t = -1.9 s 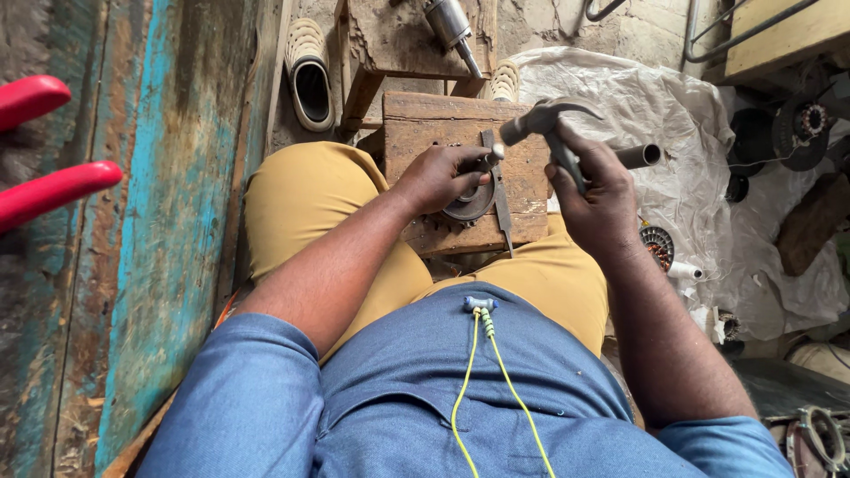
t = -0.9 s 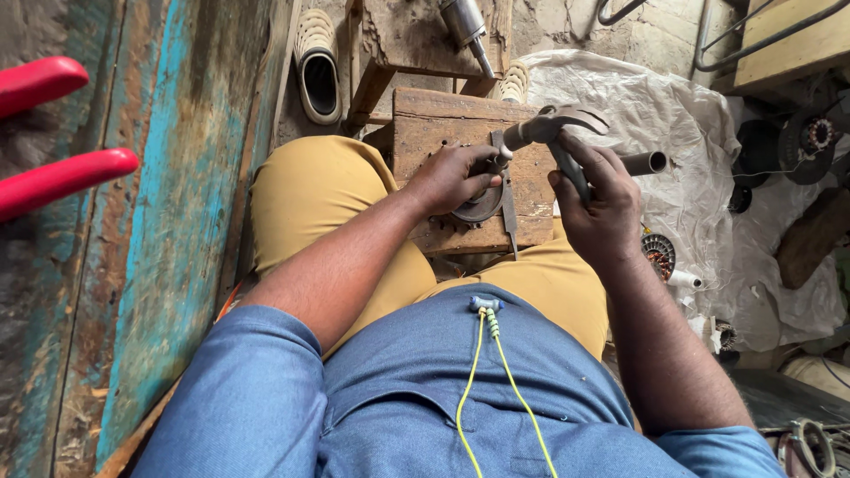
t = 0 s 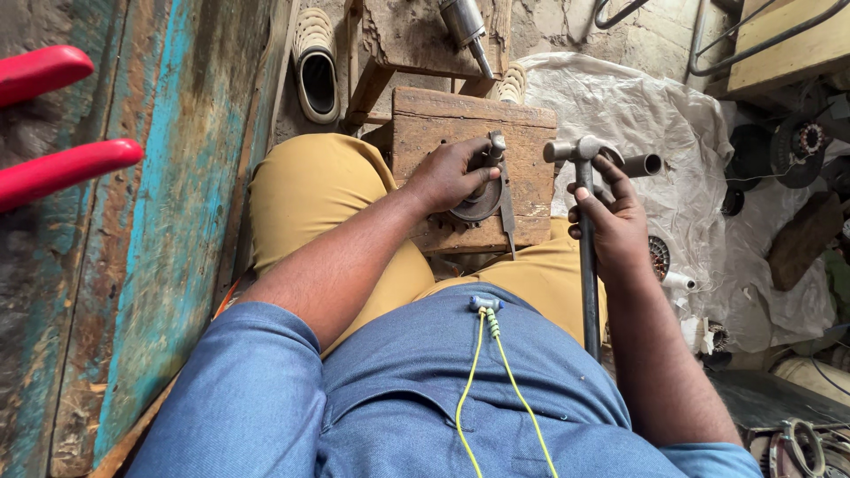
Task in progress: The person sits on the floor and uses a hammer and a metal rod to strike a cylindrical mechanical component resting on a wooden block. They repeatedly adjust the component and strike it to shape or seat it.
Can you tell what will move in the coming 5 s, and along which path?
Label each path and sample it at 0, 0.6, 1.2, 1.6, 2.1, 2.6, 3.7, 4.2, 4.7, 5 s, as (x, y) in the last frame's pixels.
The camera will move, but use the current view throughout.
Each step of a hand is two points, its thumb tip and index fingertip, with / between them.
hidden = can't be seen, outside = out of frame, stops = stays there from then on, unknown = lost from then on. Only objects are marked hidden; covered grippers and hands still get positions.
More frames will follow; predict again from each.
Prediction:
claw hammer with metal handle: (586, 219) (552, 235) (537, 230) stops
right hand: (581, 196)/(594, 161) (549, 223)/(559, 193) (530, 228)/(536, 200) (531, 227)/(537, 201) (532, 226)/(537, 201) (532, 226)/(538, 200) (529, 226)/(533, 210) (529, 225)/(533, 208) unknown

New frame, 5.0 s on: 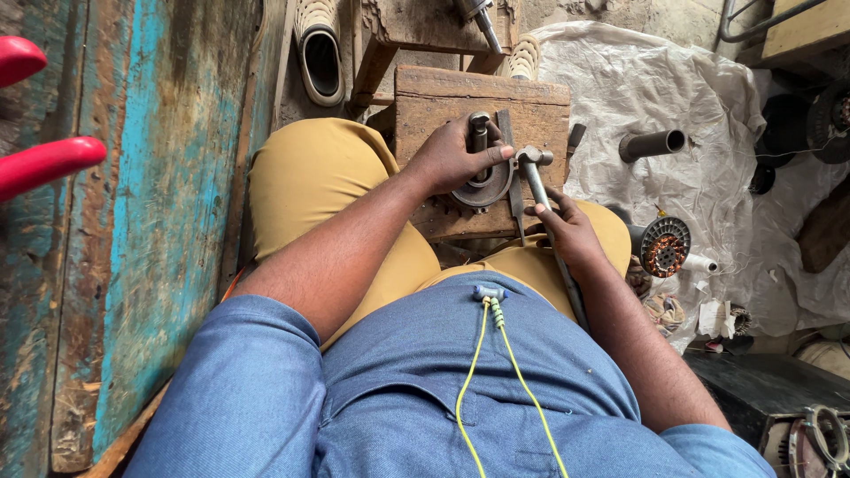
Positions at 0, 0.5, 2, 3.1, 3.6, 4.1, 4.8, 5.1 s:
short metal rod: (479, 137) (479, 137) (479, 137) (488, 136) (496, 139) (508, 154) (488, 131) (485, 130)
left hand: (511, 155)/(493, 144) (510, 155)/(493, 145) (510, 156)/(492, 144) (498, 145)/(501, 132) (505, 157)/(503, 129) (510, 168)/(521, 140) (498, 145)/(492, 113) (498, 141)/(491, 114)
right hand: (540, 208)/(545, 190) (552, 205)/(548, 198) (560, 198)/(546, 203) (556, 198)/(546, 205) (551, 201)/(548, 194) stops

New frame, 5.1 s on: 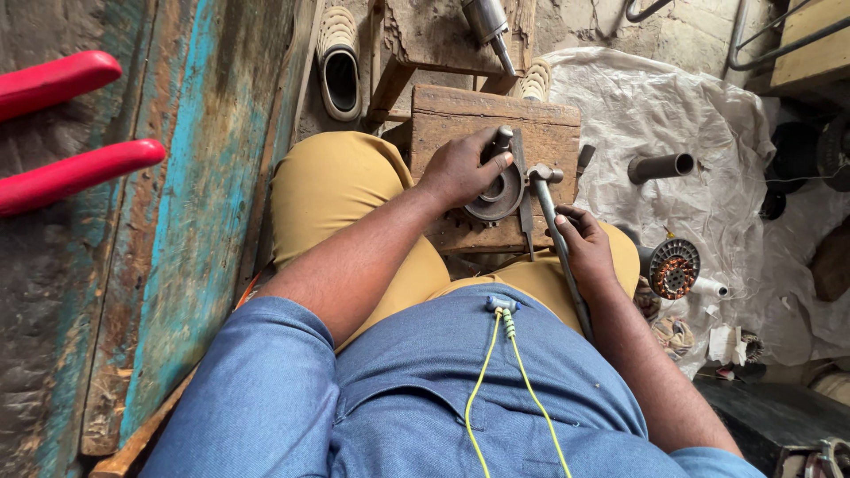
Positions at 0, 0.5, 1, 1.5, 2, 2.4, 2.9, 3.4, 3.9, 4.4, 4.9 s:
claw hammer with metal handle: (552, 223) (554, 225) (555, 228) (556, 228) (555, 228) (559, 227) (562, 246) (558, 250) (550, 247) (544, 243) (546, 239)
short metal rod: (498, 147) (494, 149) (489, 155) (495, 158) (495, 158) (497, 154) (499, 169) (494, 171) stops
left hand: (511, 158)/(504, 132) (511, 147)/(500, 147) (508, 148)/(496, 141) (517, 150)/(504, 135) (512, 153)/(502, 148) (514, 144)/(503, 134) (514, 168)/(505, 149) (512, 176)/(501, 155) (508, 174)/(501, 157) stops
right hand: (558, 220)/(557, 210) (560, 220)/(558, 210) (560, 220)/(560, 210) (555, 223)/(555, 210) (553, 223)/(554, 211) (556, 223)/(556, 210) (559, 238)/(560, 224) (560, 238)/(570, 221) (552, 250)/(557, 236) (545, 244)/(548, 231) (536, 241)/(537, 230)

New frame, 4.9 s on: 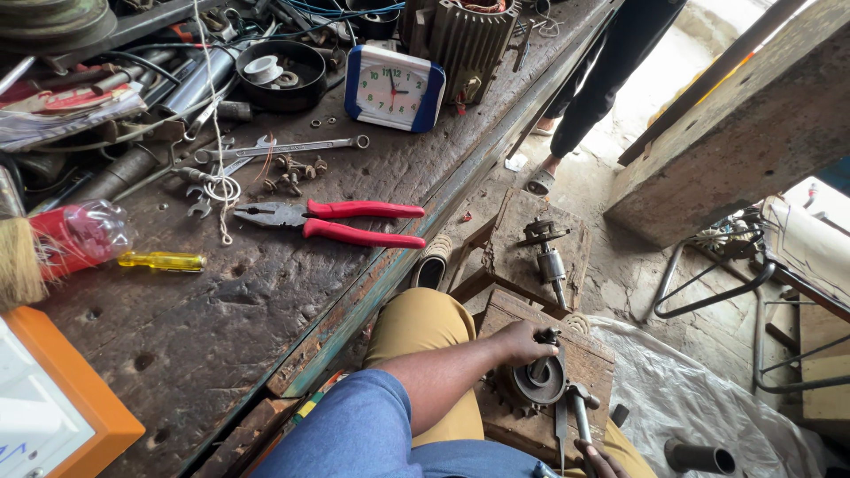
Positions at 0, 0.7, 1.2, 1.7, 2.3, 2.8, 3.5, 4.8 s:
claw hammer with metal handle: (586, 433) (583, 426) (584, 418) (584, 419) (581, 407) (585, 413) stops
right hand: (578, 431)/(577, 424) (575, 425)/(568, 419) (577, 416)/(570, 412) (576, 421)/(567, 417) (566, 399)/(565, 396) (558, 401)/(558, 399) (567, 412)/(567, 408) (568, 419)/(565, 418)

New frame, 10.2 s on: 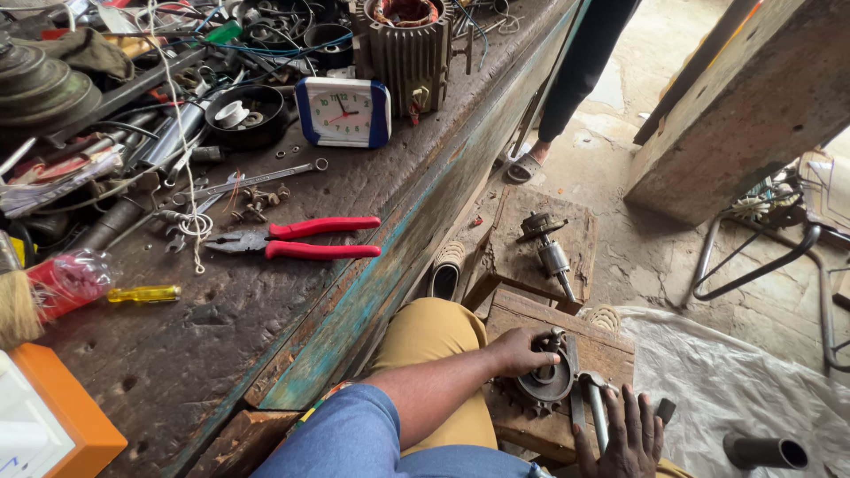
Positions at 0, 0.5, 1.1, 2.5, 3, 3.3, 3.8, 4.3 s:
left hand: (556, 362)/(552, 335) (556, 361)/(553, 336) (558, 363)/(554, 338) (560, 361)/(559, 334) (556, 363)/(549, 333) (551, 367)/(547, 340) (545, 369)/(541, 350) (551, 359)/(538, 338)
right hand: (577, 427)/(614, 392) (575, 428)/(607, 388) (575, 427)/(606, 389) (579, 426)/(611, 386) (580, 426)/(608, 392) (584, 427)/(603, 403) (587, 432)/(600, 414) (570, 429)/(583, 407)

